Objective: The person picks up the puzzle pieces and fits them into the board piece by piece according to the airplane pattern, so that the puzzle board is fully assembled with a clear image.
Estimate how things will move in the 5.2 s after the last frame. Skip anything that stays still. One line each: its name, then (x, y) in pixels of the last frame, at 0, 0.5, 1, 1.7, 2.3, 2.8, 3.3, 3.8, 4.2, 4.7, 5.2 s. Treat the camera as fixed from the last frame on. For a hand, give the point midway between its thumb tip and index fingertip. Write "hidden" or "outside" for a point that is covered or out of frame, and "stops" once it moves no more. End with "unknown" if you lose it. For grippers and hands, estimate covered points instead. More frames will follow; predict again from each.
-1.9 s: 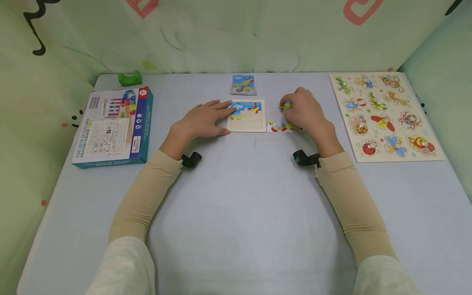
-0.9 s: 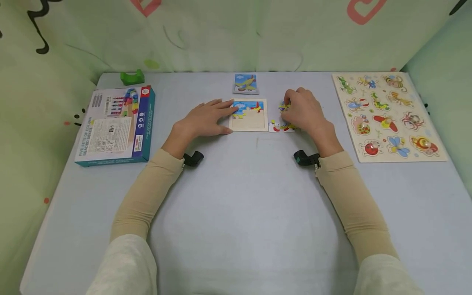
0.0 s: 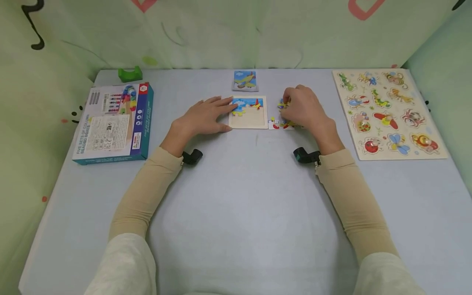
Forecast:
puzzle piece with yellow fuselage: (282, 105) (264, 109) (251, 112) stops
right hand: (291, 110) (275, 113) (259, 115) (257, 115) (254, 114) (253, 115) (256, 113) (260, 115) (264, 114) (298, 109) (316, 112)

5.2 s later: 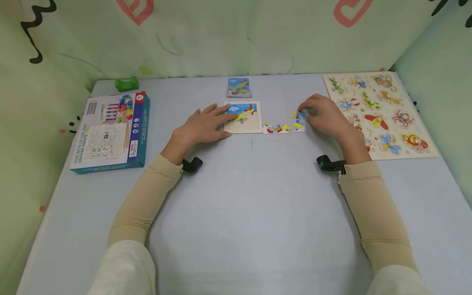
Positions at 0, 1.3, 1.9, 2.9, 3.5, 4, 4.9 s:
blue sky puzzle piece with red tip: (301, 115) (296, 112) (283, 111) (255, 116) stops
right hand: (309, 115) (304, 116) (293, 115) (260, 119) (258, 119) (258, 120) (274, 127)

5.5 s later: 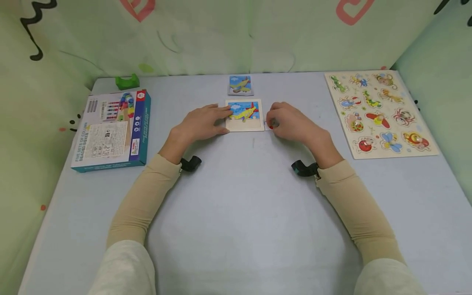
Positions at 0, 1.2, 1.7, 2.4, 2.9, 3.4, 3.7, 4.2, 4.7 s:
puzzle piece with red airplane nose: (273, 124) (274, 120) (274, 118) (272, 117) (257, 120) (240, 122) (239, 122) stops
right hand: (278, 129) (278, 124) (280, 122) (280, 121) (266, 124) (249, 127) (246, 126) (244, 127) (241, 127)

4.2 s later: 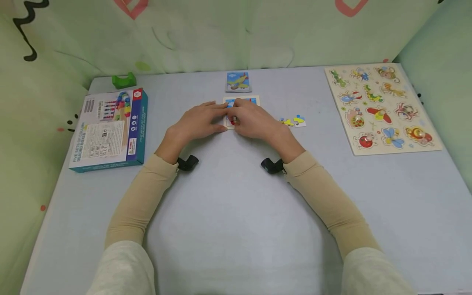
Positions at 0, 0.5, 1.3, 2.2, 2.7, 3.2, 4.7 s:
puzzle piece with red and yellow belly: (287, 122) (287, 122) (287, 122) (286, 123) (285, 123) (286, 123) (245, 121)
right hand: (242, 125) (239, 124) (239, 124) (281, 119) (295, 124) (293, 125) (253, 123)

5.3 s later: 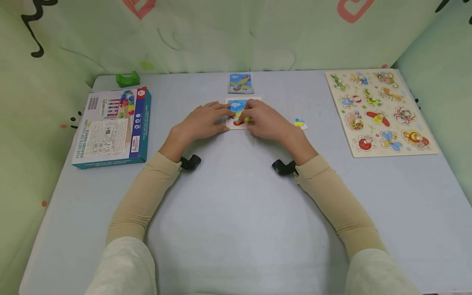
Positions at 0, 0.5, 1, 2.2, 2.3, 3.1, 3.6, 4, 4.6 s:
puzzle piece with yellow wing tip: (300, 124) (300, 124) hidden (306, 125) (307, 126) (297, 123) (271, 121) (257, 119) (255, 121)
right hand: (251, 124) (258, 124) (279, 124) (310, 128) (311, 129) (301, 127) (277, 123) (262, 123) (264, 125)

